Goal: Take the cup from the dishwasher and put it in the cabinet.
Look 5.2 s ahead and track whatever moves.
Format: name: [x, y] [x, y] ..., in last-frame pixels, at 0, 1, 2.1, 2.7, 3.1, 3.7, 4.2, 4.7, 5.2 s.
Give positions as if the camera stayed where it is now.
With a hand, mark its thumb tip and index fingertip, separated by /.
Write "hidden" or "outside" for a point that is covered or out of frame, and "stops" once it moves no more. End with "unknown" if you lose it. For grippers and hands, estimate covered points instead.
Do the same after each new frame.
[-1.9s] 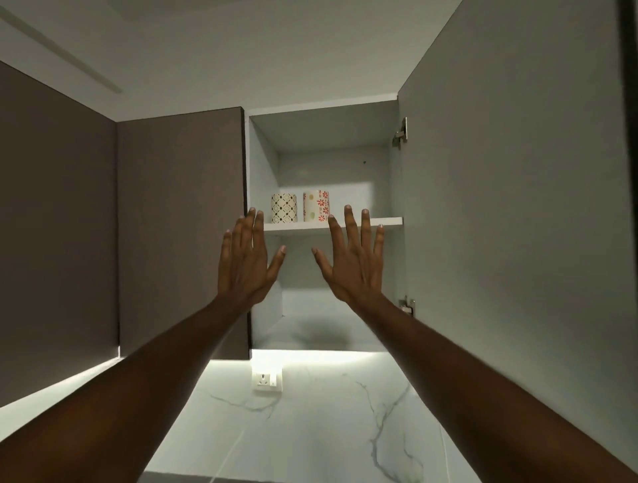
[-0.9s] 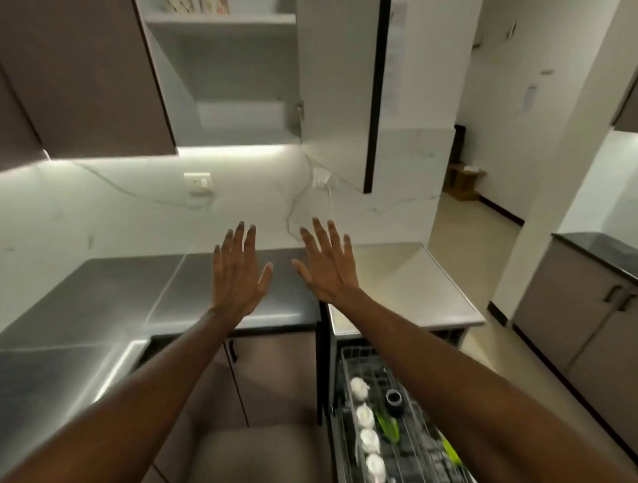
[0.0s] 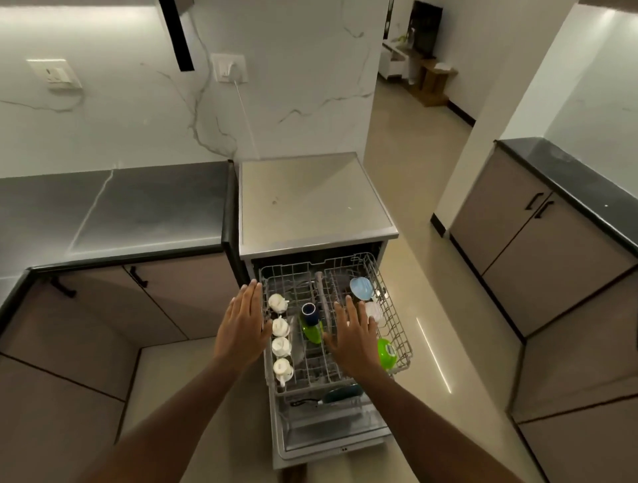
white footed patterned teacup: [281, 347] [281, 347] [288, 335] [295, 319] [288, 293] [170, 245] outside outside outside
small white teacup: [283, 369] [283, 369] [292, 357] [323, 320] [326, 291] [241, 218] [77, 122] outside outside
left hand: [270, 322]/[257, 287] [275, 342]/[278, 329] [290, 344]/[288, 323] [309, 325]/[298, 313] [299, 304]/[293, 287] [180, 251]/[174, 235] outside outside outside
right hand: [323, 329]/[339, 302] [283, 367]/[293, 353] [286, 365]/[292, 351] [317, 321]/[322, 316] [319, 293]/[325, 288] [229, 220]/[235, 211] [59, 116]/[70, 109] outside outside

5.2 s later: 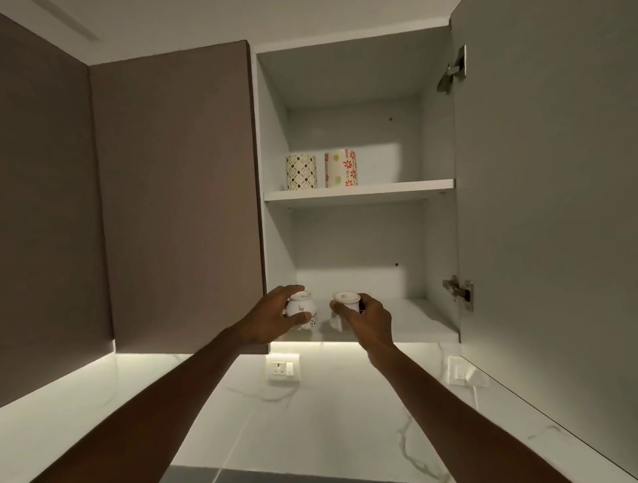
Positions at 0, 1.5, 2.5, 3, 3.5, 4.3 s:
small white teacup: [345, 309] hidden [331, 308] stops
left hand: [308, 317]/[305, 292] [308, 306]/[302, 281] [331, 421]/[317, 374] outside unknown
right hand: [332, 304]/[342, 301] [327, 292]/[342, 278] [379, 424]/[397, 385] outside unknown

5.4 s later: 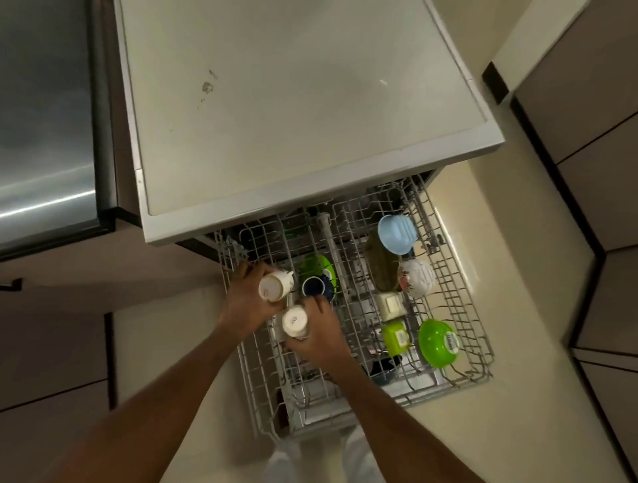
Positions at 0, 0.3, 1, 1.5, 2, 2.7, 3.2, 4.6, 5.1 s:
white straight-sided floral cup: [275, 286] [322, 305] [326, 305] hidden hidden hidden hidden hidden hidden
round white teacup: [295, 321] [376, 297] [449, 373] hidden hidden hidden hidden hidden hidden
left hand: [285, 305]/[274, 275] [336, 331]/[333, 290] [363, 381]/[342, 292] unknown
right hand: [284, 334]/[298, 307] [350, 303]/[385, 289] [384, 383]/[462, 334] unknown

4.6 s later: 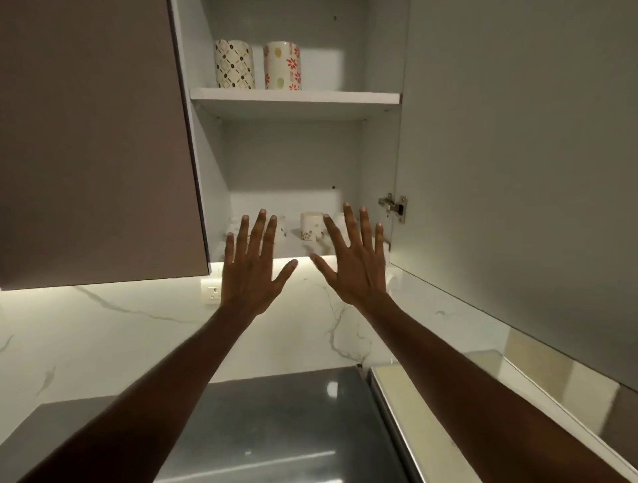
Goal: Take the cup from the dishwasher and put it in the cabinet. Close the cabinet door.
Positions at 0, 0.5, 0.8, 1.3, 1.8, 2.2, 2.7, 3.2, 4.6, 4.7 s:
brown cabinet door with taped drawing: [523, 139] [523, 139] [523, 139] [523, 139] [523, 139] [523, 139] [505, 56] [449, 51] [300, 98] [303, 98]
left hand: [295, 259]/[271, 219] [293, 303]/[260, 254] [353, 321]/[303, 251] [626, 453]/[504, 292] outside outside outside [599, 217]/[571, 43] [207, 183]/[181, 142] [207, 182]/[183, 143]
right hand: [315, 252]/[332, 213] [339, 293]/[358, 243] [386, 324]/[417, 258] outside outside outside outside [486, 314]/[544, 238] [231, 220]/[247, 149] [232, 220]/[249, 151]

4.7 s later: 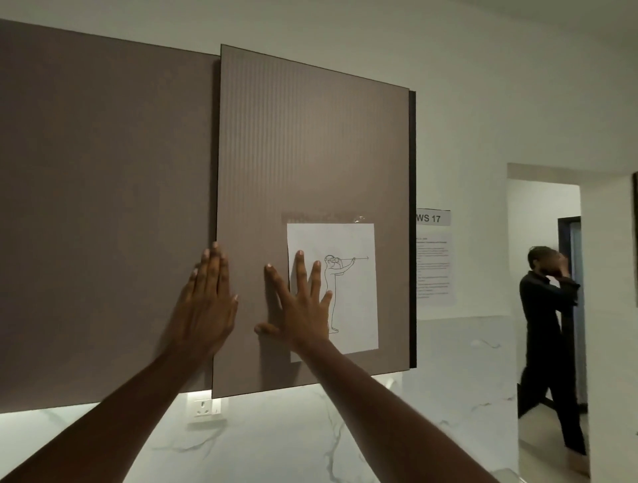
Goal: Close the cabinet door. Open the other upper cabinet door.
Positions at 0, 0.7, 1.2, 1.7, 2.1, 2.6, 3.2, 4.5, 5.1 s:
brown cabinet door with taped drawing: [317, 219] [327, 219] [333, 217] [327, 219] stops
left hand: [233, 290]/[216, 256] [246, 288]/[220, 257] [229, 302]/[212, 263] [191, 375]/[179, 325] [277, 461]/[253, 405] outside outside outside [46, 402]/outside
right hand: [252, 326]/[274, 263] [248, 323]/[274, 265] [247, 328]/[271, 267] [263, 369]/[267, 314] [341, 460]/[346, 389] outside outside outside [79, 422]/[103, 353]

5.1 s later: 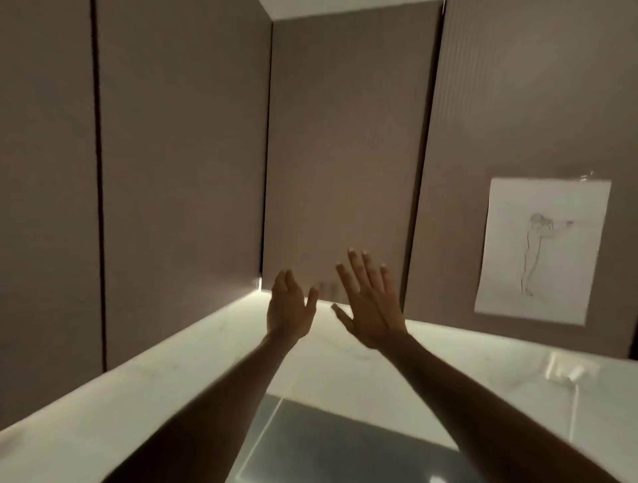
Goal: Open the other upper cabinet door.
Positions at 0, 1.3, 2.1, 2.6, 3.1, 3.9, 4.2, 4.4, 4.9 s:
plain brown cabinet door: [344, 159] [331, 162] [427, 136] [572, 145] [571, 163] [547, 158] [537, 178] stops
left hand: [314, 288]/[288, 272] [247, 295]/[260, 294] [399, 200]/[377, 157] [601, 255]/[578, 193] [542, 311]/[525, 226] [517, 301]/[514, 237] [524, 326]/[519, 271] [558, 419]/[546, 347] outside
right hand: [336, 304]/[345, 265] [306, 297]/[307, 255] [336, 315]/[387, 216] [564, 303]/outside [559, 315]/[599, 239] [549, 318]/[586, 242] [569, 339]/[590, 279] [601, 404]/[613, 345] outside

